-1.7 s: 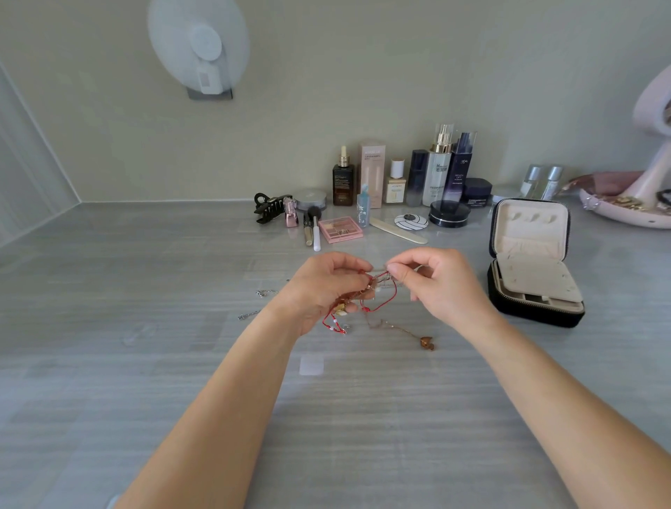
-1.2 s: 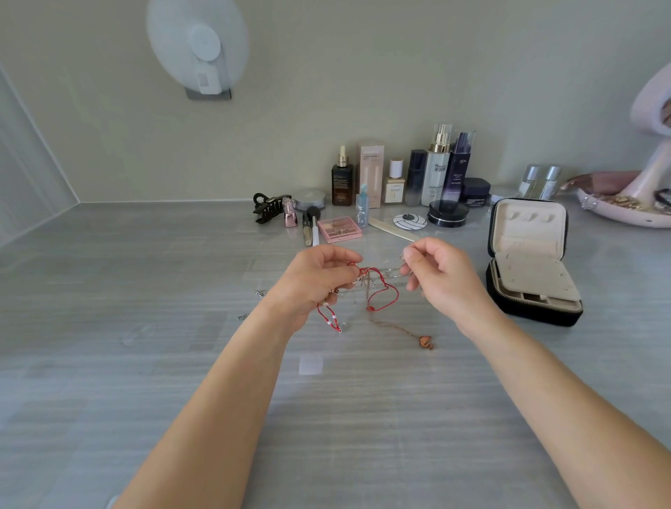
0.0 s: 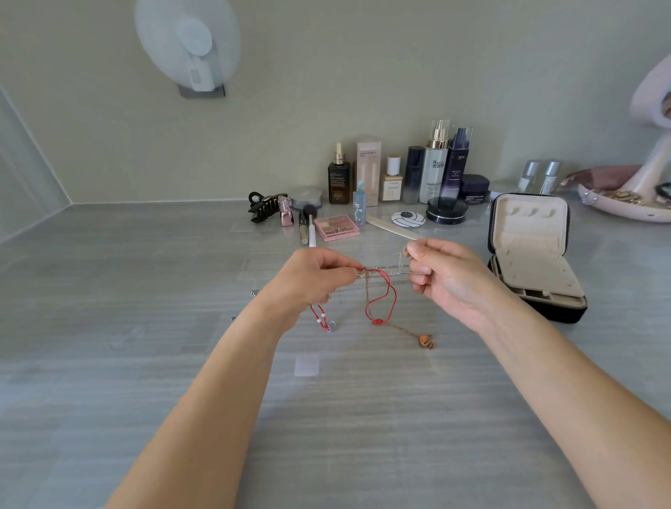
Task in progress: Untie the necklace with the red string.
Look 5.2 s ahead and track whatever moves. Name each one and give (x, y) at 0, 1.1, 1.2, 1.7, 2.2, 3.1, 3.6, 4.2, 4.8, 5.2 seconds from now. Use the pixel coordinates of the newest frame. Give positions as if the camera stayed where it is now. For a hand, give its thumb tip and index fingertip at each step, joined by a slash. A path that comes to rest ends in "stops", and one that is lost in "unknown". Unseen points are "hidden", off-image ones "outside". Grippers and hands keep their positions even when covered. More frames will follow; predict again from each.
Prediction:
red string bracelet tangled with chains: (364, 294) (373, 299) (367, 304) (350, 310) (357, 317) (344, 316) (336, 319) (337, 318) stops
thin silver chain necklace: (392, 267) (389, 271) (386, 268) (374, 281) (385, 275) (375, 274) (378, 274) (423, 278) (416, 264) (420, 276)
gold necklace with small pale charms: hidden hidden hidden hidden hidden (334, 331) (318, 331) (315, 330) hidden hidden
left hand: (354, 273)/(365, 271) (349, 276)/(355, 277) (344, 278)/(353, 275) (336, 274)/(348, 265) (354, 288)/(358, 296) (347, 278)/(355, 283) (348, 278)/(350, 285) (338, 279)/(339, 290) (327, 280)/(332, 287) (321, 285)/(327, 293)
right hand: (404, 246)/(406, 254) (406, 240)/(402, 243) (403, 239)/(398, 245) (390, 276)/(384, 275) (409, 263)/(395, 262) (377, 265)/(379, 270) (408, 239)/(411, 240) (440, 220)/(446, 227) (433, 231)/(437, 237) (423, 268)/(427, 272)

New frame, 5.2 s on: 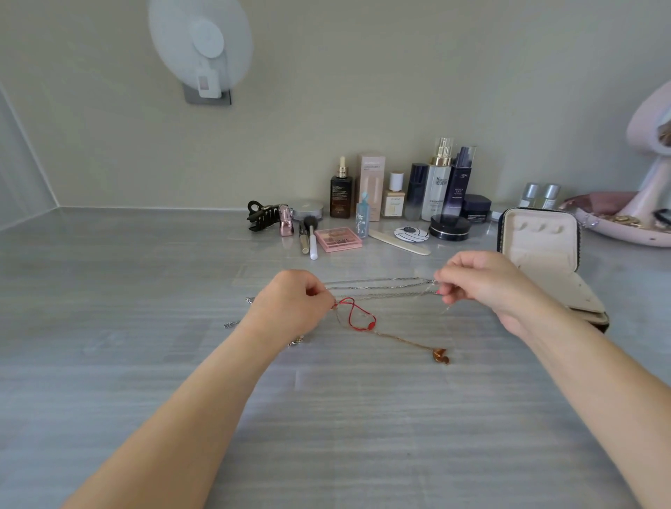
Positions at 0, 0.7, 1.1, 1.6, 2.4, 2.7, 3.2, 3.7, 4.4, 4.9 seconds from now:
red string bracelet tangled with chains: (350, 314) (358, 325) (358, 325) (358, 325) (358, 325) (358, 325) (358, 325) (329, 324) (334, 326) (338, 337)
thin silver chain necklace: (432, 285) (401, 261) (402, 264) (407, 282) (395, 284) (392, 275) (395, 269) (397, 280) (379, 315) (388, 309)
left hand: (325, 292)/(331, 302) (374, 298)/(378, 298) (376, 287)/(377, 287) (371, 282)/(371, 286) (386, 302)/(378, 304) (386, 298)/(378, 305) (364, 296)/(365, 299) (348, 281)/(354, 283) (349, 273)/(355, 279) (368, 284)/(383, 284)
right hand: (435, 278)/(440, 281) (456, 214)/(477, 231) (465, 218)/(493, 236) (423, 263)/(425, 271) (398, 272)/(396, 286) (405, 262)/(406, 276) (425, 247)/(425, 261) (412, 263)/(412, 277) (375, 316)/(380, 318) (390, 262)/(371, 276)

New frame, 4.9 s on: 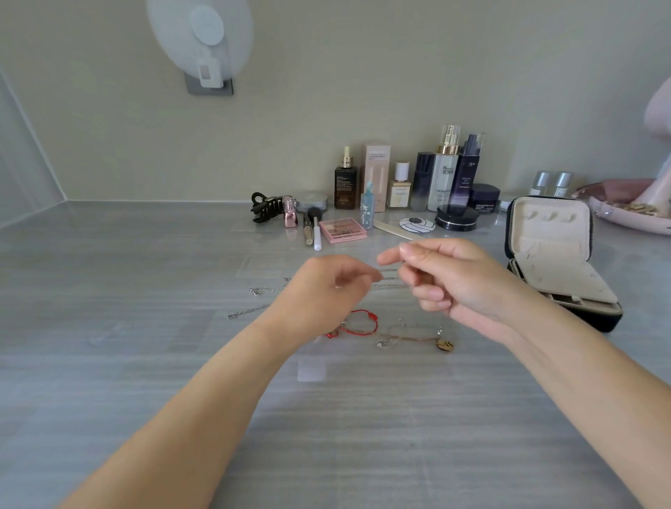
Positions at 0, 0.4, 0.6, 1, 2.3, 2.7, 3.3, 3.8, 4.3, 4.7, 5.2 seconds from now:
thin silver chain necklace: (392, 299) (384, 279) (385, 278) (398, 259) (382, 309) (376, 310) (375, 310) (382, 312) (378, 316) stops
left hand: (372, 274)/(387, 274) (382, 260)/(393, 272) (372, 250)/(374, 271) (390, 280)/(401, 286) (383, 287)/(380, 304) (374, 285)/(370, 299) (367, 281)/(368, 293) (376, 290)/(372, 298) (377, 308)/(378, 312) (371, 288)/(375, 296) (370, 288)/(375, 297)
right hand: (395, 251)/(374, 266) (388, 263)/(382, 266) (388, 262)/(393, 274) (422, 238)/(418, 253) (384, 299)/(390, 306) (373, 311)/(375, 313) (369, 320)/(376, 315) (376, 296)/(375, 303) (375, 296)/(377, 309) (386, 298)/(381, 308) (376, 294)/(375, 298)

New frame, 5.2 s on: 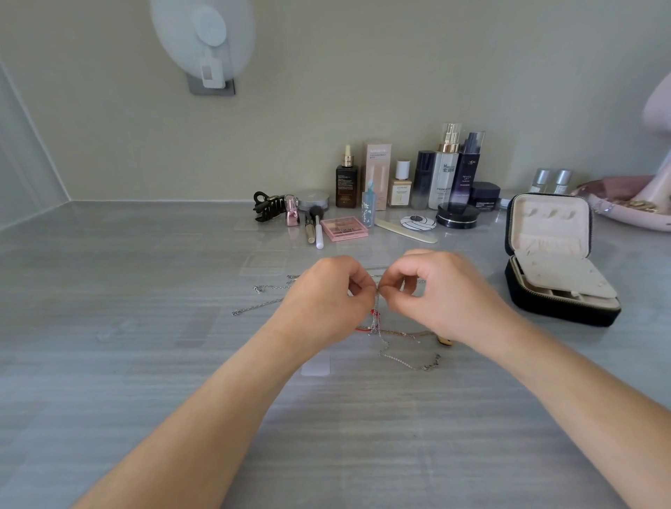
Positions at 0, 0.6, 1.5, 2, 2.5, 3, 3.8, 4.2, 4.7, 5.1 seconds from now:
thin silver chain necklace: (377, 310) (382, 298) (381, 294) (382, 292) (380, 303) (380, 291) (376, 289) (383, 291) (353, 296) (354, 296)
left hand: (372, 284)/(377, 293) (381, 281)/(384, 286) (374, 279)/(375, 286) (366, 264)/(368, 269) (379, 283)/(383, 289) (361, 264)/(364, 269) (338, 251)/(324, 256) (381, 267)/(385, 278) (351, 237)/(356, 251) (356, 241)/(356, 257)
right hand: (378, 291)/(377, 294) (387, 283)/(385, 288) (385, 287)/(382, 291) (385, 289)/(389, 293) (384, 290)/(388, 294) (390, 293)/(394, 295) (400, 279)/(399, 285) (385, 272)/(391, 280) (378, 337)/(381, 339) (381, 346)/(392, 340)

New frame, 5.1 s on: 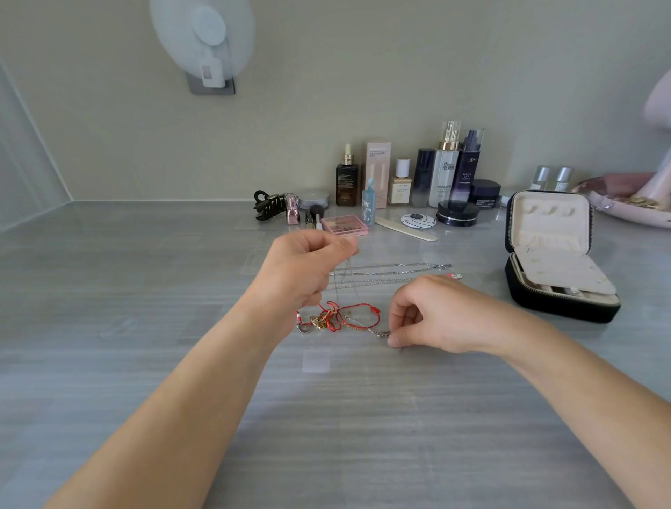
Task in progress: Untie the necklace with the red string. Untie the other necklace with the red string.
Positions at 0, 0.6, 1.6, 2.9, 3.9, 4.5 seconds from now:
thin silver chain necklace: (354, 294) (364, 290) (336, 236) (352, 276) (359, 297) (348, 303)
left hand: (355, 238)/(355, 255) (361, 240)/(360, 256) (348, 243)/(361, 256) (299, 245)/(296, 260) (290, 287)/(276, 285) (334, 301)/(328, 302)
right hand: (381, 343)/(392, 337) (374, 336)/(377, 338) (370, 185)/(366, 190) (439, 222)/(434, 225) (428, 279)/(428, 277) (369, 294)/(369, 298)

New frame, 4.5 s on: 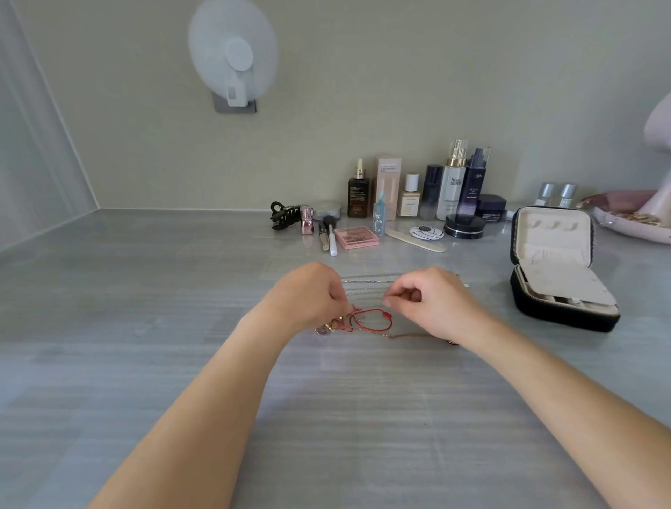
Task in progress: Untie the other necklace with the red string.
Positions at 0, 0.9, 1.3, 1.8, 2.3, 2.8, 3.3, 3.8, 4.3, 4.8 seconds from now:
red string bracelet tangled with chains: (353, 321) (353, 321) (353, 321) (353, 321) (353, 321) (353, 321) (361, 326) (357, 312) (368, 320) (376, 323)
gold necklace with small pale charms: (339, 322) (357, 289) (368, 279) (389, 271) (400, 261) (390, 267) (410, 253) (427, 244) (414, 264) (427, 264)
left hand: (349, 306)/(343, 307) (353, 279)/(353, 288) (364, 255)/(368, 251) (371, 272)/(374, 281) (382, 273)/(388, 295) (390, 265)/(391, 271) (388, 274)/(385, 288) (379, 265)/(374, 279) (380, 278)/(373, 281) (369, 308)/(389, 309)
right hand: (381, 299)/(381, 303) (376, 292)/(373, 291) (371, 279)/(368, 272) (392, 262)/(386, 261) (403, 251)/(399, 248) (391, 268)/(389, 248) (413, 242)/(413, 244) (431, 231)/(440, 232) (410, 252)/(418, 244) (421, 242)/(429, 231)

